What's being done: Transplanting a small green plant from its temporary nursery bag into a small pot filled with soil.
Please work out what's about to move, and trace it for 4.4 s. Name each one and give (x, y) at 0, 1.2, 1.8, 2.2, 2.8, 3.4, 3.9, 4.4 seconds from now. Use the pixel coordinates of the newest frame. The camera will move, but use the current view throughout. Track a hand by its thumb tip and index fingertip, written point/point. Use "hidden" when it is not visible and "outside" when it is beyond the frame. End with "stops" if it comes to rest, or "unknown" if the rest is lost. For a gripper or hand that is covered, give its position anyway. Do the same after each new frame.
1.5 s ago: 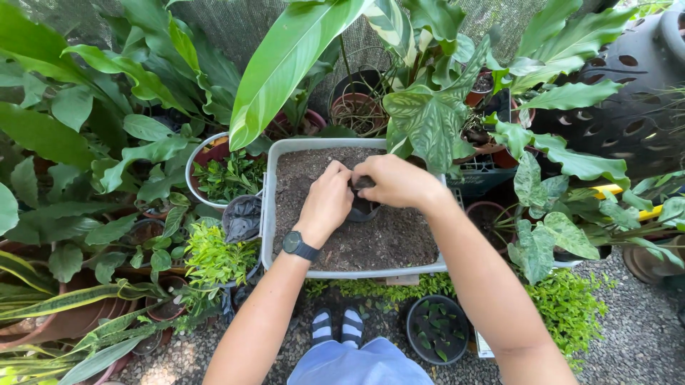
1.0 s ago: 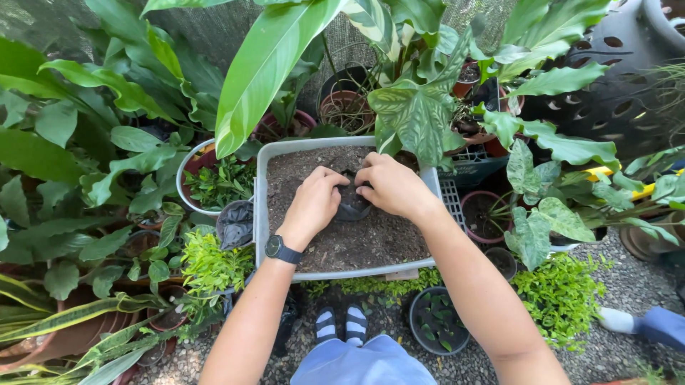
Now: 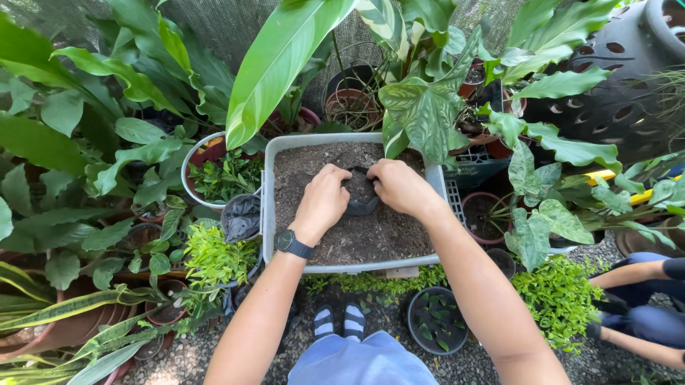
left hand: (344, 189)/(348, 176) (358, 217)/(367, 206) (321, 188)/(314, 205) (355, 191)/(339, 210) (345, 193)/(337, 205) (344, 192)/(336, 205) (340, 190)/(332, 199) (345, 183)/(330, 192)
right hand: (378, 185)/(371, 177) (382, 235)/(384, 210) (396, 240)/(387, 232) (369, 194)/(363, 183) (365, 193)/(358, 190) (359, 182)/(361, 176) (362, 198)/(356, 190) (373, 190)/(373, 186)

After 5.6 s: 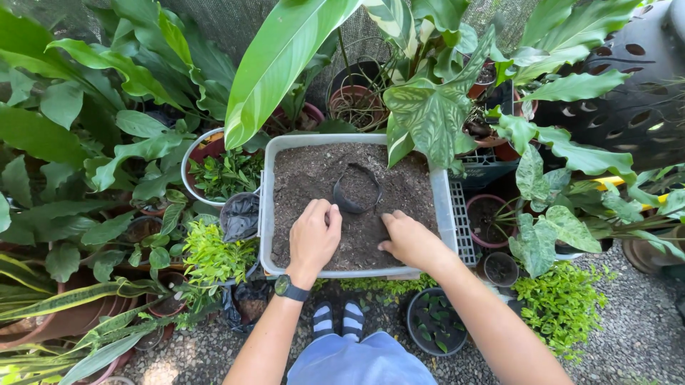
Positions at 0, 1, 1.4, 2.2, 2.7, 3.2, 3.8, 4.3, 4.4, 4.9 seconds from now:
left hand: (336, 207)/(330, 218) (345, 179)/(336, 161) (342, 185)/(338, 181) (338, 180)/(330, 184) (341, 180)/(332, 191) (339, 180)/(331, 193) (344, 188)/(334, 197) (348, 171)/(350, 158) (345, 171)/(350, 162) (339, 177)/(342, 178)
right hand: (381, 248)/(384, 220) (383, 242)/(378, 206) (391, 222)/(385, 211) (366, 185)/(356, 177) (377, 180)/(385, 183) (376, 171)/(385, 178) (378, 185)/(385, 188) (363, 226)/(372, 154) (362, 224)/(371, 154) (383, 181)/(376, 180)

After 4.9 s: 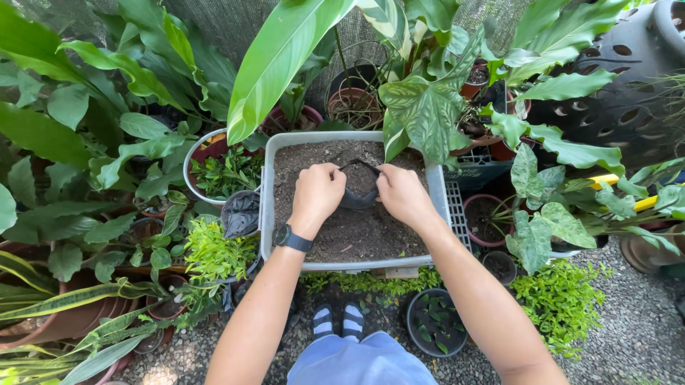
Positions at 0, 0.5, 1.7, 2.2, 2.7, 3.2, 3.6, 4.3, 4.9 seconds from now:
small black plastic nursery bag: (360, 185) (354, 187) (352, 194) stops
left hand: (338, 171)/(341, 172) (332, 193)/(332, 181) (340, 220)/(330, 186) (339, 220)/(328, 187) (317, 213)/(313, 186) (291, 216)/(289, 195) (306, 216)/(304, 195) (313, 216)/(314, 201) (312, 216)/(314, 204)
right hand: (381, 175)/(375, 174) (392, 232)/(403, 180) (364, 189)/(354, 175) (362, 189)/(355, 183) (349, 186)/(344, 176) (305, 236)/(296, 221) (359, 263)/(349, 246) (372, 197)/(362, 186) (365, 183)/(355, 177)

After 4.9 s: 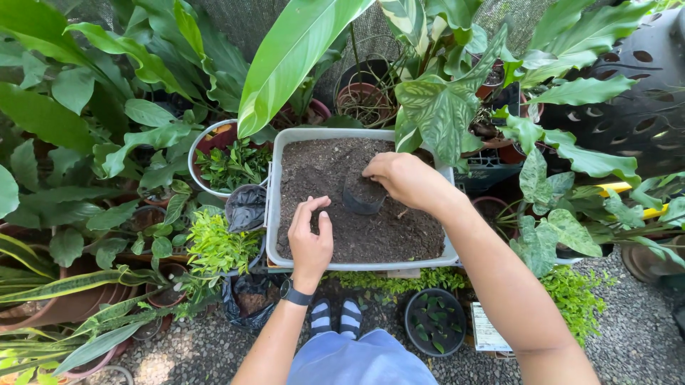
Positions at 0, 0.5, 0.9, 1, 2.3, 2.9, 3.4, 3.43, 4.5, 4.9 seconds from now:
left hand: (323, 212)/(325, 201) (322, 212)/(324, 201) (329, 201)/(328, 191) (336, 191)/(333, 188) (353, 182)/(344, 191) (353, 164)/(361, 160) (345, 167)/(337, 176) (347, 170)/(338, 178) (346, 172)/(339, 175) (348, 180)/(340, 176)
right hand: (377, 181)/(367, 175) (361, 183)/(364, 175) (413, 176)/(422, 176) (409, 176)/(415, 177) (393, 179)/(398, 186) (373, 214)/(392, 205) (386, 178)/(397, 189) (386, 179)/(396, 191) (378, 174)/(382, 172) (362, 177)/(367, 175)

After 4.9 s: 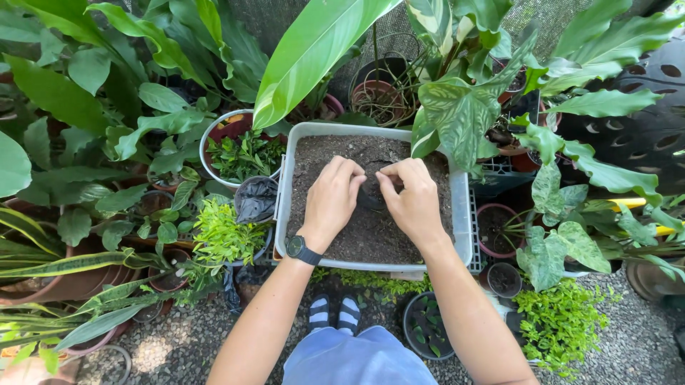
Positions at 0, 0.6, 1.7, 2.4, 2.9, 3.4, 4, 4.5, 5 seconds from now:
small yellow-green leafy plant: hidden hidden (232, 237) (234, 236) (285, 199) (381, 167) (400, 173) (388, 149) (379, 151)
left hand: (366, 178)/(357, 174) (250, 210)/(247, 210) (232, 243)/(220, 239) (235, 245)/(229, 232) (220, 226)/(219, 217) (369, 196)/(371, 164) (383, 205)/(389, 179) (371, 173)/(377, 152) (365, 172)/(372, 152)
right hand: (380, 177)/(385, 174) (314, 230)/(309, 221) (247, 247)/(250, 250) (235, 271)/(239, 278) (292, 247)/(292, 250) (379, 211)/(383, 205) (396, 209)/(403, 189) (391, 178)/(386, 166) (382, 177)/(381, 161)

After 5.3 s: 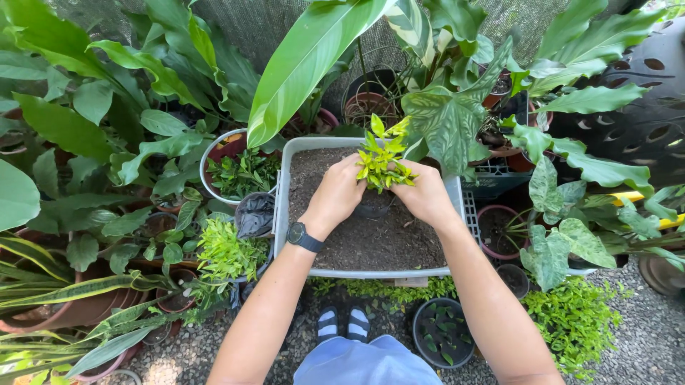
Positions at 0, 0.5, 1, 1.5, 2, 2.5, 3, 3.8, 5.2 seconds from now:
small yellow-green leafy plant: (383, 160) (379, 164) (376, 167) (374, 171) (374, 175) stops
left hand: (366, 179)/(372, 163) (363, 182)/(364, 174) (360, 187)/(361, 180) (358, 191)/(361, 180) (340, 201)/(348, 178) (357, 203)/(359, 179) (359, 202)/(364, 186) (359, 196)/(366, 186) (364, 203)/(363, 190)
right hand: (386, 184)/(385, 170) (388, 188)/(383, 170) (386, 191)/(382, 176) (385, 196)/(380, 181) (405, 214)/(406, 190) (387, 204)/(383, 183) (392, 197)/(379, 178) (397, 197)/(380, 182) (396, 202)/(385, 188)

